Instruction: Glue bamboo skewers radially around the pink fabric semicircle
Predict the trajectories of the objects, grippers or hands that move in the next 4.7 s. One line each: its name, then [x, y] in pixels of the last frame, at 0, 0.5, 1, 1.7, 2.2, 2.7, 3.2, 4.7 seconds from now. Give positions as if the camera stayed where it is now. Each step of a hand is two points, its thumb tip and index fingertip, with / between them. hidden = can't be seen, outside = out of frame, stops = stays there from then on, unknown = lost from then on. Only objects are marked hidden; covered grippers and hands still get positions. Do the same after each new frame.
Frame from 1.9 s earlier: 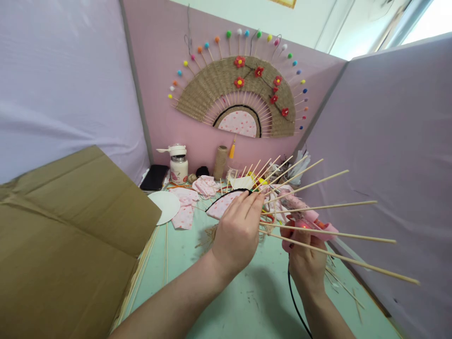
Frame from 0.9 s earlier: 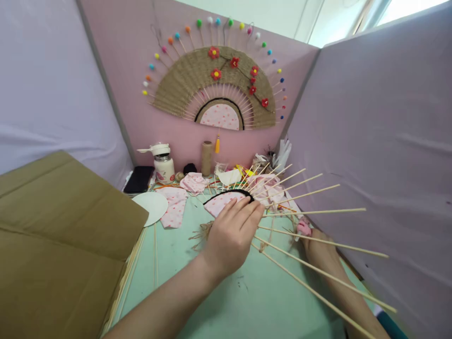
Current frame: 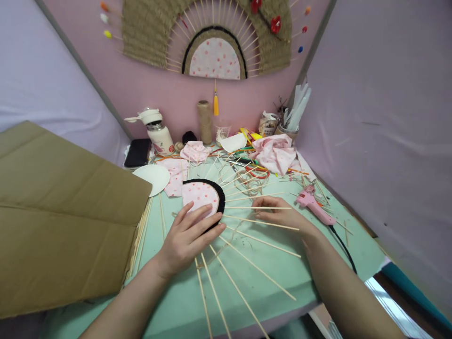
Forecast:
pink fabric semicircle fan with bamboo skewers: [206, 201] [187, 197] [193, 202] [207, 207] [208, 208] [201, 206] [203, 207] [206, 208]
loose jute twine strand: [249, 196] [249, 185] [249, 189] [248, 198] [249, 197] [256, 192] [239, 216] [243, 218]
left hand: [206, 234]/[223, 226] [187, 229]/[204, 220] [194, 233]/[211, 225] [206, 244]/[224, 239] [209, 249]/[226, 241] [203, 243]/[221, 231] [205, 244]/[222, 233] [208, 246]/[225, 235]
right hand: [254, 214]/[252, 211] [265, 201]/[267, 201] [261, 199]/[261, 201] [247, 200]/[247, 204] [249, 197]/[250, 201] [262, 193]/[261, 193] [237, 222]/[240, 229] [241, 227]/[240, 233]

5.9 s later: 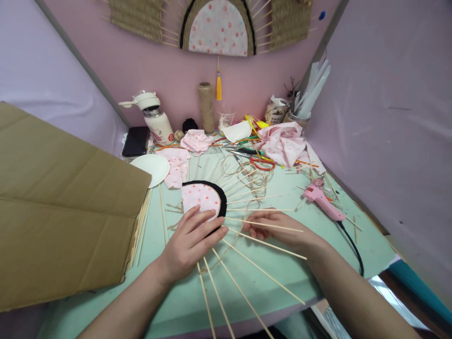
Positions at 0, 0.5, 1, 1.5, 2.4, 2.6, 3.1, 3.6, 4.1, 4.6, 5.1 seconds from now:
pink hot glue gun: [321, 200] [319, 196] [319, 194] [311, 197] [279, 211] [277, 211] [274, 211] [282, 210] [339, 197] [313, 205] [313, 205]
loose jute twine strand: [246, 214] [253, 193] [253, 193] [253, 193] [253, 193] [253, 193] [253, 193] [253, 193] [253, 193] [253, 193] [251, 207]
right hand: [248, 222]/[246, 232] [322, 199]/[333, 195] [317, 197]/[323, 194] unknown

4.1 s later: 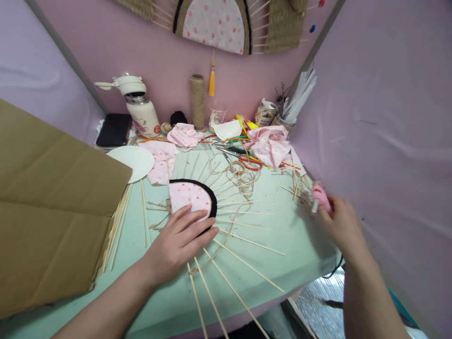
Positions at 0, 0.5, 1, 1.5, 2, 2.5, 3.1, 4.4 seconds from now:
pink hot glue gun: [320, 197] [303, 203] stops
loose jute twine strand: [242, 192] [242, 192] [240, 205] [239, 206] [237, 210] [235, 210] [236, 208] [232, 208]
left hand: [199, 240]/[218, 230] [196, 241]/[216, 230] [195, 241]/[215, 230] [195, 242]/[216, 231] [197, 246]/[217, 235] [197, 245]/[218, 234] [196, 245]/[217, 232] [192, 246]/[212, 234]
right hand: [313, 201]/[315, 202] [287, 205]/[284, 204] [240, 206]/[238, 206] [239, 206]/[240, 208] [236, 208]/[241, 212] [236, 209]/[241, 212] [236, 209]/[240, 213] [238, 215]/[230, 211]

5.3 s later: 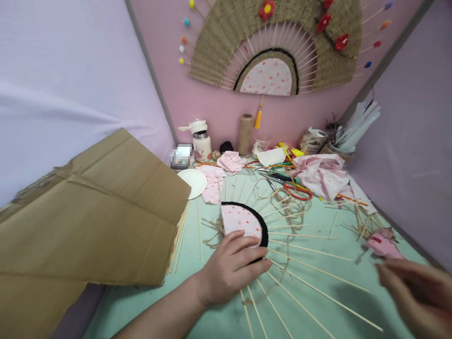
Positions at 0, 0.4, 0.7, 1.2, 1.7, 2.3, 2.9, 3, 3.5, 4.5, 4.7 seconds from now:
pink fabric semicircle fan with bamboo skewers: [245, 224] [246, 229] [246, 227] [237, 222] [243, 220] [240, 213] [239, 209] [240, 210] [244, 212] [246, 214] [247, 213]
loose jute twine strand: [293, 219] [293, 219] [293, 219] [293, 219] [293, 219] [293, 219] [293, 219] [293, 219] [282, 223] [286, 225] [288, 222]
left hand: [256, 270]/[271, 263] [261, 271]/[273, 267] [262, 268]/[271, 264] [259, 260]/[261, 256] [255, 262]/[265, 255] [240, 247]/[253, 236] [232, 245]/[246, 233] [233, 246]/[248, 235] [236, 250]/[253, 240] [239, 253]/[258, 243] [240, 251]/[255, 237]

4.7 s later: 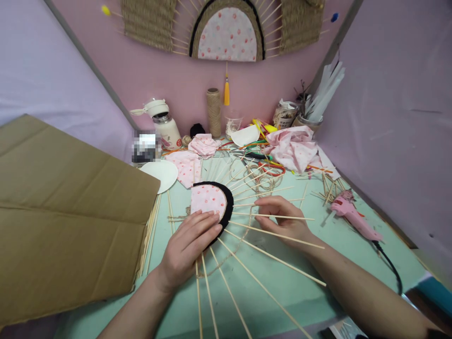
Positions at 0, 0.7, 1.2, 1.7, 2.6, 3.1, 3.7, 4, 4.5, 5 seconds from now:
pink fabric semicircle fan with bamboo skewers: [213, 202] [209, 205] [205, 207] [195, 213] [192, 208] [194, 211] stops
pink hot glue gun: [353, 215] [353, 215] [343, 207] [371, 201] [259, 221] stops
loose jute twine strand: [253, 205] [268, 189] [268, 189] [268, 189] hidden hidden hidden hidden hidden hidden
right hand: [256, 215]/[253, 205] [286, 217]/[282, 204] [337, 212]/[345, 211] [360, 212]/[344, 203] [259, 239]/[239, 223] [253, 236]/[237, 224] stops

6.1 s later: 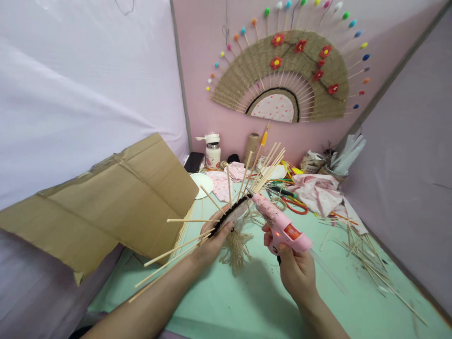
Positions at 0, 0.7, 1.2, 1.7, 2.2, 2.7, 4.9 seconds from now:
left hand: [231, 222]/[230, 207] [232, 222]/[232, 207] [231, 222]/[230, 207] [231, 222]/[230, 207] [231, 222]/[231, 208] [232, 221]/[231, 208] [231, 234]/[240, 217]

